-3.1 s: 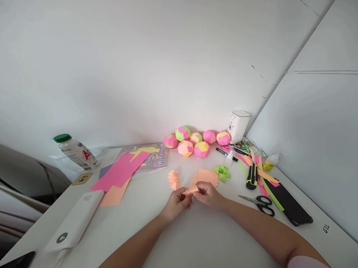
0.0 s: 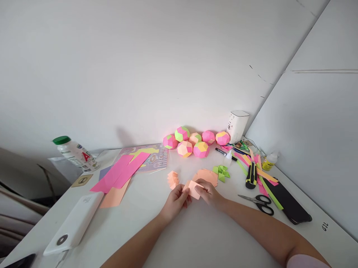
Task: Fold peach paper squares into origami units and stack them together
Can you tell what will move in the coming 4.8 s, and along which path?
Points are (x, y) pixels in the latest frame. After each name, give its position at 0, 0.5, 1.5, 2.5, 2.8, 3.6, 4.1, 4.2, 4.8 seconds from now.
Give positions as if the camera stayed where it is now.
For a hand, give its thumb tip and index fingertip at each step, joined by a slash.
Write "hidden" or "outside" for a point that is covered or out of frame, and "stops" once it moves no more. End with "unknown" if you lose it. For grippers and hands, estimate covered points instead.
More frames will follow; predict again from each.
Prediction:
right hand: (196, 186)/(194, 194) (196, 197)/(190, 194) (193, 192)/(193, 196) (193, 191)/(196, 194) (194, 191)/(197, 193) (194, 191)/(198, 185) (193, 192)/(192, 197) stops

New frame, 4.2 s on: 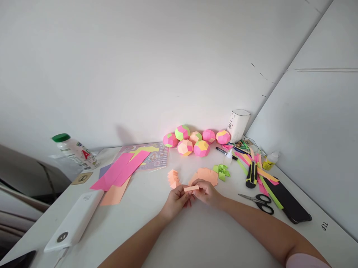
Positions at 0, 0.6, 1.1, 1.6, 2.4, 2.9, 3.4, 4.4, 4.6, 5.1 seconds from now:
left hand: (193, 190)/(193, 192) (190, 188)/(191, 192) (189, 188)/(192, 194) (192, 191)/(192, 194) (194, 197)/(192, 198) (191, 193)/(187, 197) (192, 195)/(188, 198) (190, 187)/(188, 185) (190, 189)/(192, 184) (192, 190)/(189, 195)
right hand: (193, 191)/(192, 196) (193, 190)/(192, 195) (193, 190)/(195, 197) (193, 190)/(197, 197) (195, 195)/(193, 197) (199, 187)/(201, 190) unknown

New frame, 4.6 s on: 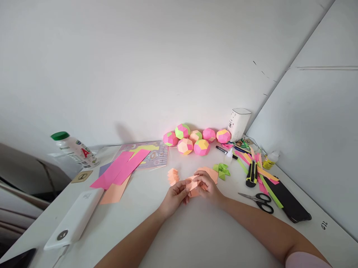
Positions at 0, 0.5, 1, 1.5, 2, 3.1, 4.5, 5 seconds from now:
peach paper square: (193, 186) (192, 188) (192, 192) (193, 195) (192, 192) stops
left hand: (190, 188)/(191, 183) (192, 188)/(189, 193) (189, 187)/(186, 193) (192, 191)/(194, 186) (192, 192)/(196, 183) (191, 189)/(188, 201) (191, 189)/(194, 187) (190, 188)/(192, 189)
right hand: (196, 187)/(194, 182) (195, 187)/(202, 190) (193, 188)/(200, 192) (194, 191)/(202, 194) (193, 191)/(199, 195) (194, 187)/(195, 188) (193, 189)/(192, 188) (194, 189)/(192, 190)

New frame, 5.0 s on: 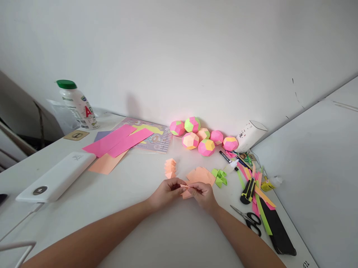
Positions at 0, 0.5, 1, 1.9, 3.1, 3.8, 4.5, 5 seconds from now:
left hand: (188, 187)/(188, 189) (188, 189)/(184, 192) (182, 182)/(179, 185) (185, 191)/(180, 193) (180, 187)/(179, 188) (182, 195)/(180, 196) (185, 183)/(182, 185) (184, 180)/(178, 180)
right hand: (189, 189)/(187, 189) (188, 190)/(186, 192) (190, 188)/(188, 189) (187, 191)/(185, 193) (192, 188)/(192, 192) (191, 194)/(192, 196) (192, 186)/(193, 188) (190, 188)/(190, 187)

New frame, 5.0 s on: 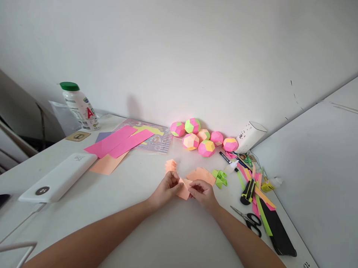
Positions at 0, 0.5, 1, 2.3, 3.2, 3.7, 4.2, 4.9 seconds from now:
left hand: (184, 181)/(178, 180) (184, 189)/(188, 181) (186, 189)/(189, 188) (186, 190)/(190, 194) (186, 190)/(183, 196) (188, 190)/(188, 194) (187, 189)/(187, 193) (187, 189)/(184, 193)

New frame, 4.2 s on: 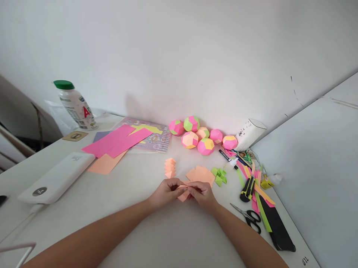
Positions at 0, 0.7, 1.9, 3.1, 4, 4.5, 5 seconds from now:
left hand: (187, 187)/(186, 192) (186, 187)/(183, 192) (184, 190)/(178, 194) (184, 181)/(182, 184) (186, 186)/(185, 182) (184, 182)/(184, 175) (187, 186)/(184, 184)
right hand: (189, 188)/(184, 187) (189, 189)/(184, 190) (191, 191)/(190, 194) (190, 187)/(191, 188) (190, 185)/(189, 180) (188, 189)/(188, 186) (191, 185)/(194, 189)

